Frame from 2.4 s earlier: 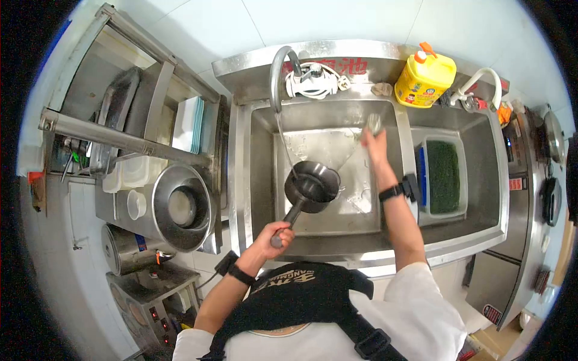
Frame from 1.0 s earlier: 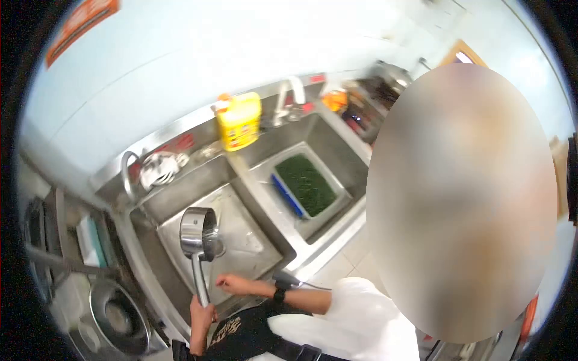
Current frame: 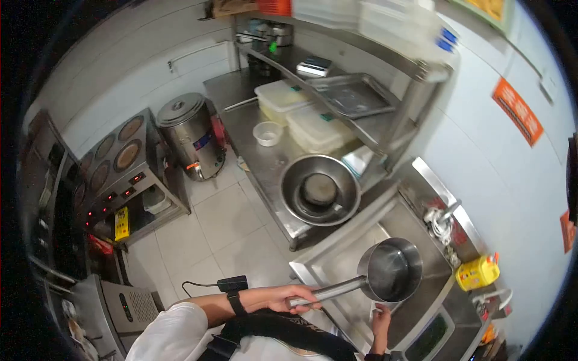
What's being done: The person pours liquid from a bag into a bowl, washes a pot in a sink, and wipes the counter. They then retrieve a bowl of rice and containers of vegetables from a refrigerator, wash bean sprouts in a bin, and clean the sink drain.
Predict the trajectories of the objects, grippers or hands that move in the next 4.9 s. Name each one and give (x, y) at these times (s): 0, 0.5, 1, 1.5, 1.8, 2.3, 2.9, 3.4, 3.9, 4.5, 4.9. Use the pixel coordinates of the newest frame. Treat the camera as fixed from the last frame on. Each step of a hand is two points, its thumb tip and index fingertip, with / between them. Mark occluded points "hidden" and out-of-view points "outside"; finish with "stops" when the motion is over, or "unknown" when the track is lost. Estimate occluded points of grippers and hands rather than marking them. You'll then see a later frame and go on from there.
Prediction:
steel saucepan with long steel handle: (390, 270) (227, 142) (208, 80) (226, 53) (233, 46) (231, 47) (222, 51) (216, 56) (217, 58) (217, 59) (223, 55)
steel saucepan with green handle: (281, 32) (281, 32) (281, 32) (281, 32) (279, 32) (266, 28) (246, 21) (265, 28) (262, 30) hidden hidden
left hand: (322, 297)/(322, 302) (161, 195)/(182, 188) (170, 108)/(181, 106) (192, 70)/(200, 70) (198, 58)/(208, 58) (201, 57)/(207, 59) (196, 63)/(203, 64) (192, 69)/(198, 71) (192, 70)/(198, 72) (193, 72)/(198, 75) (197, 67)/(203, 70)
right hand: (375, 311)/(376, 306) (279, 218)/(275, 211) (239, 113)/(237, 109) (261, 47)/(262, 40) (278, 51)/(286, 48) (272, 39)/(275, 40) (240, 30)/(243, 26) (261, 38)/(265, 39) (248, 30)/(246, 31) (258, 33)/(256, 34) (256, 37)/(255, 38)

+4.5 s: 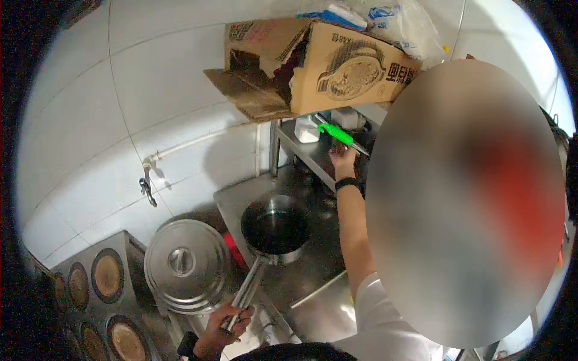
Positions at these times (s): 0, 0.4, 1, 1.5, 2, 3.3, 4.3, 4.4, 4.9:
steel saucepan with long steel handle: (275, 228) (293, 223) (319, 232) (334, 233) (370, 205) (389, 167) stops
steel saucepan with green handle: hidden hidden (359, 199) (352, 198) (383, 167) (397, 149) stops
second saucepan with long steel handle: hidden hidden (347, 217) (346, 216) (376, 182) (393, 157) stops
clear plastic bowl: (381, 354) (381, 354) (381, 354) (381, 354) (381, 354) (381, 354) (331, 313) (309, 303) (302, 302)
beige wiping cloth: hidden hidden hidden hidden hidden hidden (439, 265) (418, 238) (442, 232)
left hand: (234, 308)/(246, 299) (249, 305)/(256, 290) (282, 302)/(294, 287) (297, 301)/(310, 286) (332, 241)/(338, 242) (352, 279)/(359, 278) (321, 319)/(323, 320) (303, 314)/(306, 313) (291, 313)/(295, 308)
right hand: (348, 137)/(343, 138) (357, 160)/(353, 161) (359, 252)/(357, 260) (343, 264)/(339, 267) (374, 208)/(362, 212) (465, 295)/(473, 291) (437, 284)/(446, 272) (420, 245)/(426, 233) (434, 229)/(437, 228)

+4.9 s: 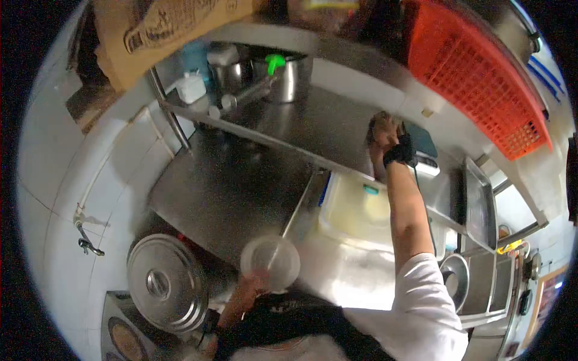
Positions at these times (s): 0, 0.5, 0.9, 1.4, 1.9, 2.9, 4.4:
clear plastic bowl: (270, 263) (279, 235) (370, 289) (460, 358) (476, 349) (514, 287) (506, 265)
beige wiping cloth: (381, 128) (328, 271) (418, 299) hidden hidden hidden hidden
left hand: (265, 280)/(267, 273) (246, 251)/(252, 246) (321, 287)/(326, 280) (426, 349)/(427, 336) (454, 348)/(457, 333) (497, 286)/(491, 280) (496, 259)/(492, 253)
right hand: (371, 127)/(374, 126) (327, 282)/(324, 272) (408, 305)/(415, 297) (424, 328)/(429, 321) (456, 348)/(457, 342) (496, 278)/(493, 276) (485, 265)/(485, 263)

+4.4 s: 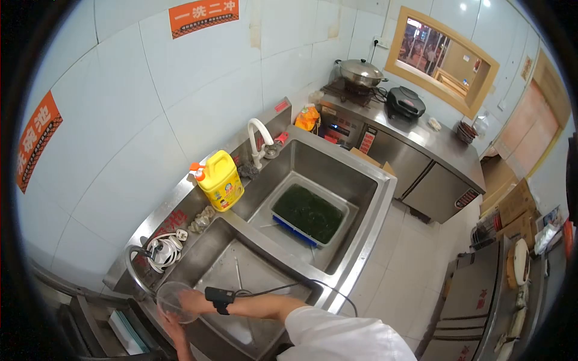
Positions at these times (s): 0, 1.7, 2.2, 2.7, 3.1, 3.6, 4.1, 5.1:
clear plastic bowl: (178, 302) (176, 311) (184, 301) (185, 304) (186, 308) (234, 340) (255, 359) outside
left hand: (166, 309)/(160, 302) (168, 317)/(173, 312) (163, 307)/(163, 299) (175, 316)/(171, 308) (186, 317)/(170, 308) (242, 342)/(219, 331) outside/(249, 356) outside
right hand: (184, 313)/(182, 307) (182, 296)/(176, 298) (193, 292)/(186, 302) (162, 256)/(152, 246) (171, 258)/(166, 256) (227, 331)/(223, 329) (275, 345)/(276, 343) outside

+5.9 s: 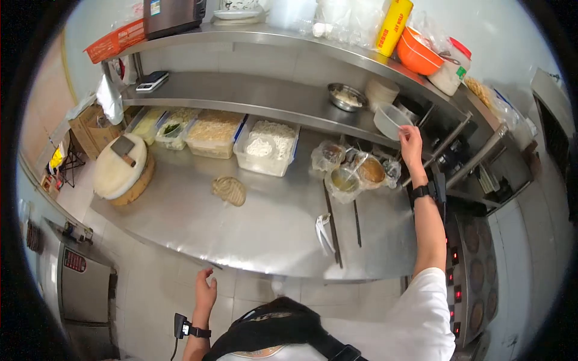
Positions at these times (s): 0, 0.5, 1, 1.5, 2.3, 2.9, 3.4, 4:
clear plastic bowl: (393, 122) (380, 94) (379, 95) (380, 93) (380, 93) (380, 93) (380, 93) hidden
steel bowl of rice: (347, 97) (347, 97) (347, 97) (347, 96) (274, 161) (318, 99) (307, 104) hidden
left hand: (213, 281)/(211, 271) (244, 250)/(241, 242) (254, 235)/(255, 232) (261, 236)/(261, 229) (249, 186)/(260, 178) (226, 234)/(228, 234) (195, 294)/(199, 288) (176, 350)/(178, 346)
right hand: (401, 133)/(402, 128) (394, 85)/(394, 85) (391, 88)/(396, 85) (362, 103)/(362, 107) (319, 160)/(312, 161) (336, 113)/(330, 112) (248, 189)/(245, 192) (207, 273)/(203, 265)

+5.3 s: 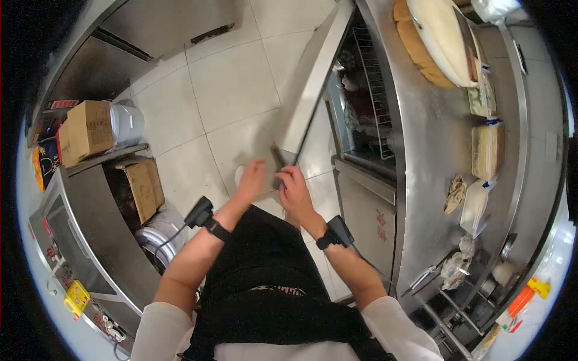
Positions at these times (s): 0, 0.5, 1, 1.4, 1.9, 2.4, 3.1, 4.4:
steel refrigerator door: (312, 86) (217, 77) (203, 85) (209, 80) (208, 77) (207, 77) (204, 79) (227, 53)
bunch of green vegetables: hidden (392, 91) (392, 91) (390, 85) (393, 89) (407, 88) (393, 87) (400, 87)
left hand: (263, 170)/(263, 162) (169, 82)/(161, 81) (146, 76)/(142, 63) (152, 76)/(149, 61) (151, 75)/(152, 61) (144, 78)/(143, 64) (143, 85)/(139, 67) (120, 116)/(116, 100)
right hand: (286, 186)/(282, 176) (311, 145)/(313, 138) (359, 87)/(368, 81) (363, 88)/(369, 82) (374, 83)/(377, 81) (395, 88)/(390, 85) (387, 101)/(384, 96) (420, 95)/(425, 95)

